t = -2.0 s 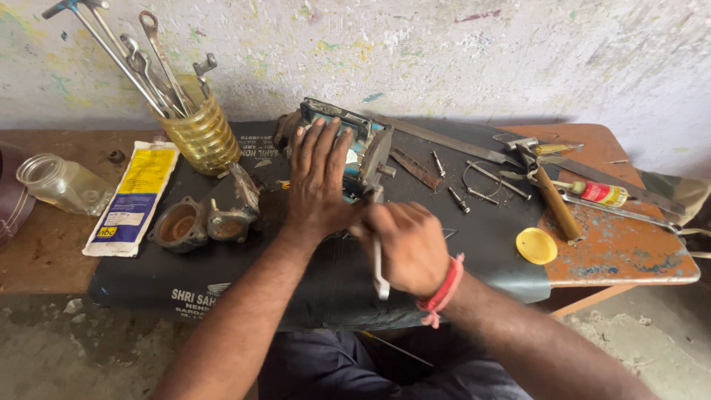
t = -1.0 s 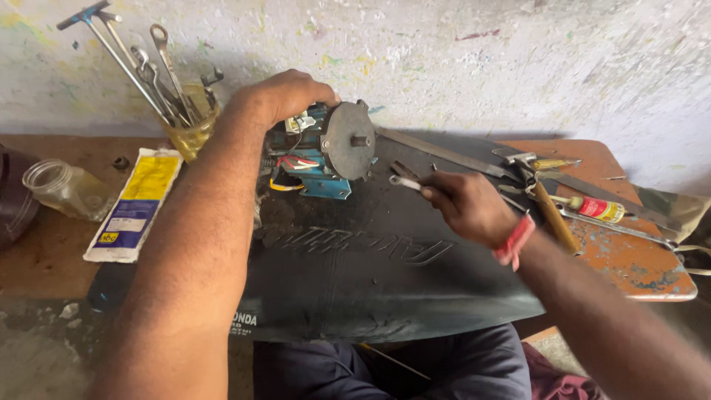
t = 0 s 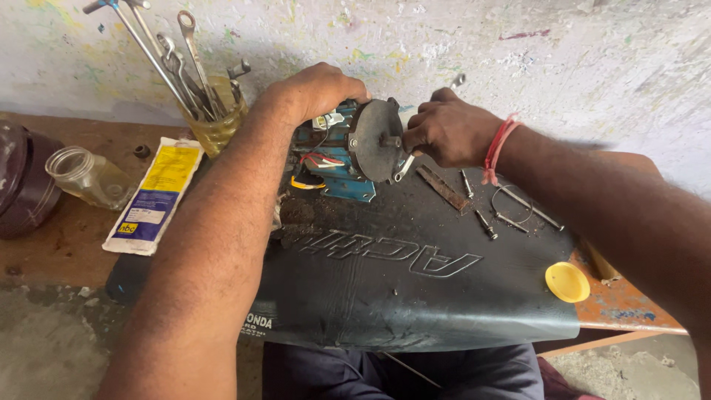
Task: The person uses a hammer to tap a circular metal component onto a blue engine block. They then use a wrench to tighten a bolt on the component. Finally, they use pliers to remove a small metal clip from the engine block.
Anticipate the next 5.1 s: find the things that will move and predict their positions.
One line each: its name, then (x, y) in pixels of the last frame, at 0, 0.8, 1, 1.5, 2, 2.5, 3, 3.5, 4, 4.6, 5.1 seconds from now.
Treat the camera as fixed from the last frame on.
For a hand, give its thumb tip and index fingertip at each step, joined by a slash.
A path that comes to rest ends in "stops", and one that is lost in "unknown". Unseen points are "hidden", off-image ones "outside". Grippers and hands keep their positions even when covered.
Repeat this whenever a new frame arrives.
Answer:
silver ring wrench: (430, 129) (456, 166) (455, 158) (427, 119) (409, 112) (441, 166) (445, 131) (420, 120) (420, 125) (453, 134) (403, 109)
right hand: (415, 154)/(411, 152) (422, 183)/(410, 174) (435, 178)/(414, 170) (415, 159)/(421, 148) (409, 165)/(399, 131) (414, 176)/(411, 168) (424, 177)/(418, 172) (413, 162)/(417, 126) (413, 164)/(413, 141) (430, 169)/(440, 155) (410, 156)/(400, 127)

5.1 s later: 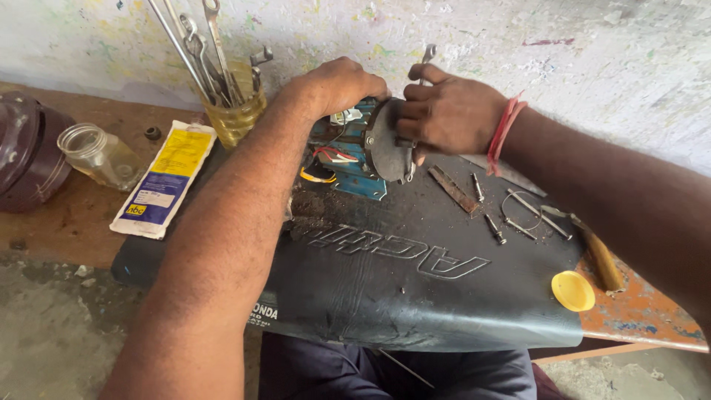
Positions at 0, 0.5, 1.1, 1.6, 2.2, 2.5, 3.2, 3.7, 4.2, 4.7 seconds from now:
silver ring wrench: (419, 113) (416, 115) (436, 171) (460, 144) (431, 128) (429, 128) (431, 133) (434, 138) (441, 145) (494, 160)
left hand: (374, 102)/(381, 99) (380, 97)/(367, 101) (381, 104)/(370, 105) (381, 98)/(368, 97) (381, 101)/(363, 94) (379, 101)/(367, 101) (376, 99)/(366, 105) (378, 100)/(367, 104) (385, 96)/(358, 92) (408, 104)/(360, 87)
right hand: (422, 161)/(415, 131) (415, 169)/(409, 135) (413, 180)/(430, 178) (431, 173)/(437, 151) (417, 170)/(424, 137) (415, 169)/(418, 144) (414, 175)/(420, 161) (413, 176)/(426, 166) (419, 176)/(428, 165) (482, 157)/(481, 143)

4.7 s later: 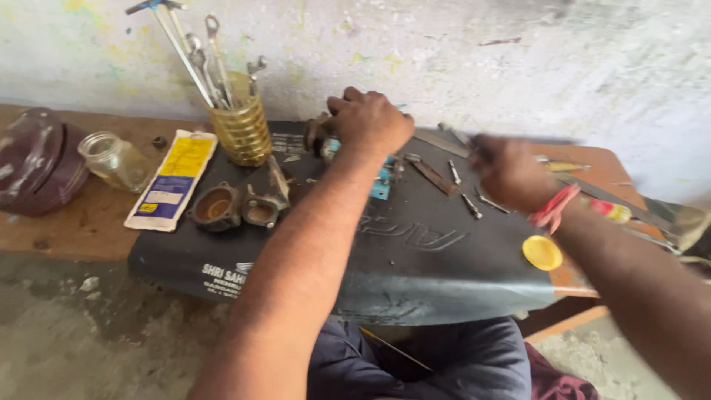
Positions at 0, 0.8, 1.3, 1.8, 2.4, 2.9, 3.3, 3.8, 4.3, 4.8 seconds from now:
blue electric motor: (361, 153) (389, 163) (387, 156) (387, 152) (385, 153) (388, 158) (389, 160) (389, 161) (392, 174) (388, 172)
silver ring wrench: (480, 153) (430, 251) (420, 229) (413, 226) (406, 215) (478, 236) (525, 209) stops
wooden-handled hammer: (567, 230) (567, 230) (567, 230) (567, 230) (567, 230) (567, 230) (572, 209) (605, 211) (505, 251) (445, 233)
left hand: (411, 114)/(371, 102) (437, 198)/(419, 158) (431, 182)/(415, 160) (430, 179)/(414, 159) (424, 177)/(412, 159) (434, 195)/(424, 154) (431, 197)/(424, 156) (428, 196)/(423, 158) (437, 137)/(420, 105) (428, 156)/(418, 132)
right hand: (473, 156)/(472, 145) (422, 222)/(426, 202) (417, 248)/(411, 229) (389, 238)/(410, 242) (394, 223)/(410, 236) (439, 228)/(461, 232) (555, 214)/(576, 203) (607, 233)/(627, 228) (492, 246)/(485, 244) (431, 219)/(427, 227)

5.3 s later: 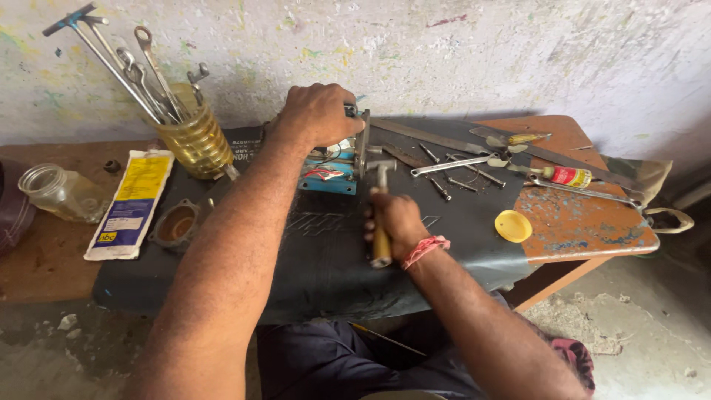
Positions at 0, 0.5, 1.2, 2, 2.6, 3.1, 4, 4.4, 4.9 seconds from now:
blue electric motor: (328, 151) (328, 152) (330, 153) (330, 159) (339, 156) (346, 156) (322, 164) (327, 161) (340, 155)
wooden-handled hammer: (381, 211) (389, 182) (438, 162) (449, 176) stops
left hand: (364, 128)/(352, 105) (361, 128)/(351, 105) (374, 106)/(347, 89) (364, 123)/(322, 82) (328, 65)/(297, 73) (330, 51)/(302, 75) (340, 104)/(325, 93) (323, 103)/(314, 103) (380, 110)/(358, 98)
right hand: (374, 190)/(371, 199) (397, 154)/(387, 165) (426, 161)/(434, 158) (452, 159)/(459, 165) (457, 163)/(462, 165) stops

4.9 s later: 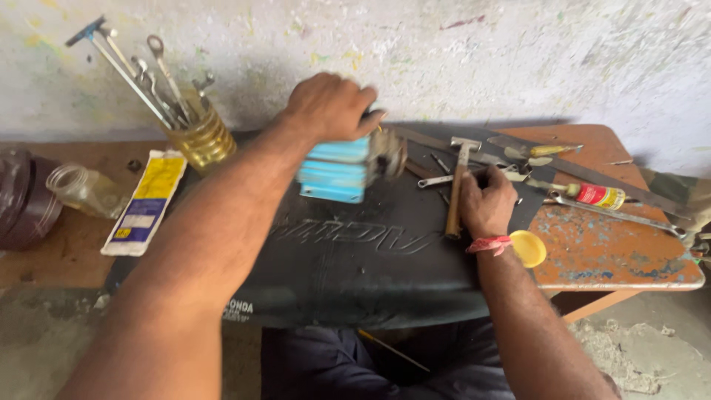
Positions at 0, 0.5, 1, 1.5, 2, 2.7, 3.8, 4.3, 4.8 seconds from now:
blue electric motor: (342, 159) (338, 160) (330, 157) (331, 155) (329, 154) (329, 154) (330, 151) (332, 155) (336, 157)
left hand: (382, 115)/(361, 101) (367, 102)/(346, 105) (284, 163)/(278, 154) (289, 178)/(285, 176) (291, 180)/(284, 180) (303, 183)/(286, 173) (343, 175)/(336, 168) (336, 176)/(329, 171) (330, 180)/(332, 171)
right hand: (469, 172)/(476, 178) (465, 169)/(471, 174) (391, 182)/(392, 174) (377, 167)/(378, 170) (377, 162)/(381, 166) (376, 160)/(380, 169) (385, 164)/(391, 164) (386, 173)/(393, 174) (392, 374)/(405, 365)

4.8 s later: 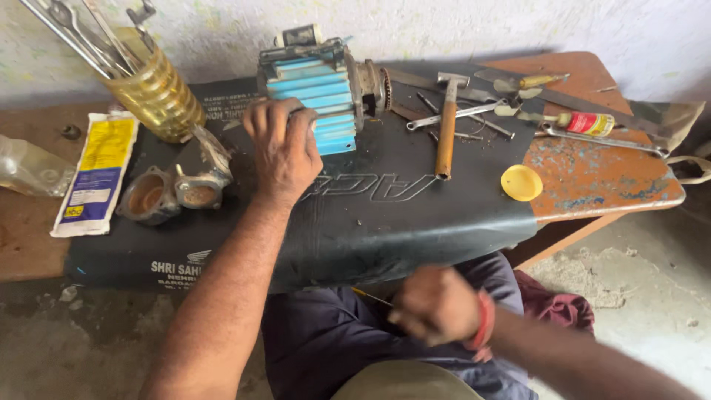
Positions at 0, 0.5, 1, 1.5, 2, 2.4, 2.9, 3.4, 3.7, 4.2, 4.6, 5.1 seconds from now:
wooden-handled hammer: (448, 126) (448, 126) (448, 126) (448, 126) (448, 126) (448, 126) (468, 97) (366, 155) (366, 145) (363, 143) stops
long green-handled screwdriver: (371, 296) (373, 298) (415, 295) (535, 145) (521, 119) (464, 130) stops
left hand: (311, 125)/(313, 113) (305, 132)/(310, 115) (307, 130)/(308, 114) (306, 128)/(306, 111) (310, 128)/(308, 110) (316, 127)/(311, 112) (331, 135)/(320, 111) (296, 117)/(248, 73) (294, 114)/(251, 70) (294, 117)/(251, 69) (295, 124)/(251, 70) (293, 128)/(247, 69)
right hand: (398, 321)/(408, 311) (402, 313)/(404, 310) (459, 284)/(454, 281) (665, 184)/(639, 180) (582, 164)/(578, 154) (481, 142)/(502, 127) (460, 113)/(476, 79) (370, 179)/(359, 128) (374, 172)/(363, 120) (370, 167)/(355, 118) (367, 172)/(350, 125) (366, 167)/(350, 124)

